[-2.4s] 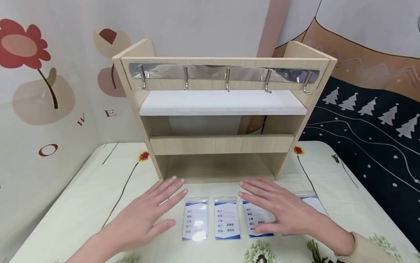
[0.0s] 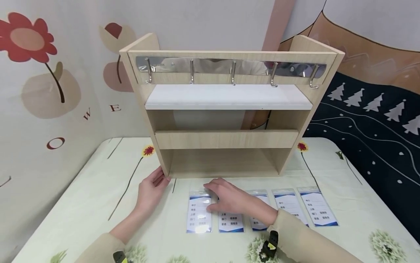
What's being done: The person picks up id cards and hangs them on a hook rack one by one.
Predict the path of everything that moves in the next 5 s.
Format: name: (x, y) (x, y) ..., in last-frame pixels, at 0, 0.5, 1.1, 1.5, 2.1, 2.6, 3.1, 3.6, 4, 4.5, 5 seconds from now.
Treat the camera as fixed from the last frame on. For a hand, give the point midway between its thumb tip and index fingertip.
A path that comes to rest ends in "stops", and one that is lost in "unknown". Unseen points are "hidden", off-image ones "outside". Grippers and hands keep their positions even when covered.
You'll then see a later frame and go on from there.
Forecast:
blue and white ID card in clear sleeve: (199, 213) (199, 213) (199, 213) (199, 213) (199, 213) (200, 213) (199, 204) (199, 190) (200, 180) (199, 173) (200, 165)
right hand: (199, 198) (198, 199) (199, 200) (198, 201) (198, 201) (199, 201) (196, 186) (196, 174) (197, 166) (198, 161) (199, 153)

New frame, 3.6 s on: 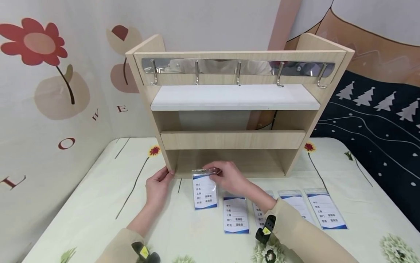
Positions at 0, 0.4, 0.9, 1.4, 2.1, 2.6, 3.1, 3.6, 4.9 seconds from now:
blue and white ID card in clear sleeve: (205, 190) (205, 181) (204, 174) (205, 165) (204, 150) (200, 136) (191, 128) (185, 119) (159, 108)
right hand: (201, 174) (202, 167) (203, 161) (204, 153) (202, 137) (201, 124) (192, 115) (187, 106) (159, 94)

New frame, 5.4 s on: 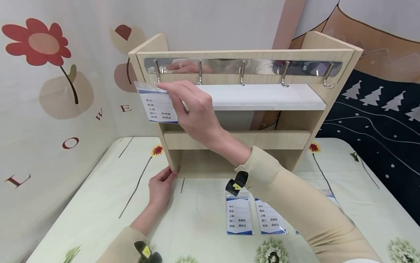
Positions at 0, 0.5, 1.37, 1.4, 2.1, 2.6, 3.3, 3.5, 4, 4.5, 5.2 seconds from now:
right hand: (156, 89) (155, 88) (155, 85) (155, 85) (157, 84) (156, 84) (159, 84) (161, 85) (180, 100) (213, 149) (230, 184)

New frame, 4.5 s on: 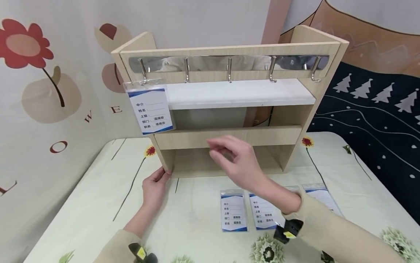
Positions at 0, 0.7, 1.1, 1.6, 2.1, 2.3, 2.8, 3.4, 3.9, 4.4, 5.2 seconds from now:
right hand: (203, 148) (223, 183) (226, 189) (230, 192) (229, 195) (229, 196) (229, 196) (228, 196) (228, 197) (229, 196) (230, 193)

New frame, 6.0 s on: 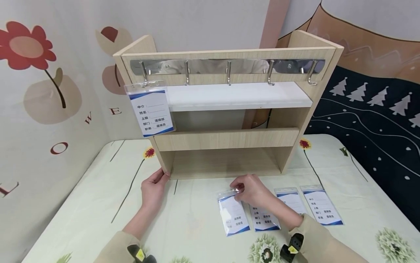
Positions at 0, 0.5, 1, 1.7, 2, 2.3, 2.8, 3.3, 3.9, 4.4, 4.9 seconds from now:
blue and white ID card in clear sleeve: (232, 213) (229, 210) (226, 203) (223, 198) (222, 192) (221, 191) (217, 183) (214, 172) (210, 160) (210, 152) (203, 140)
right hand: (228, 194) (226, 190) (224, 183) (222, 180) (221, 175) (220, 174) (218, 165) (216, 157) (212, 146) (210, 136) (204, 122)

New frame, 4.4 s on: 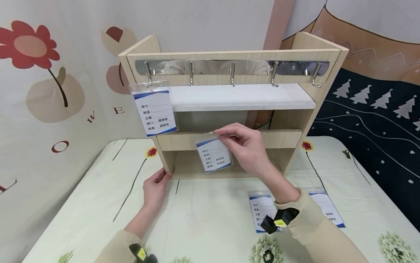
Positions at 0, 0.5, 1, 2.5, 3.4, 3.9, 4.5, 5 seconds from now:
blue and white ID card in clear sleeve: (213, 153) (206, 140) (200, 135) (189, 108) (192, 111) (192, 110) stops
right hand: (213, 137) (207, 123) (201, 115) (192, 88) (193, 84) (194, 85) (218, 116) (230, 153)

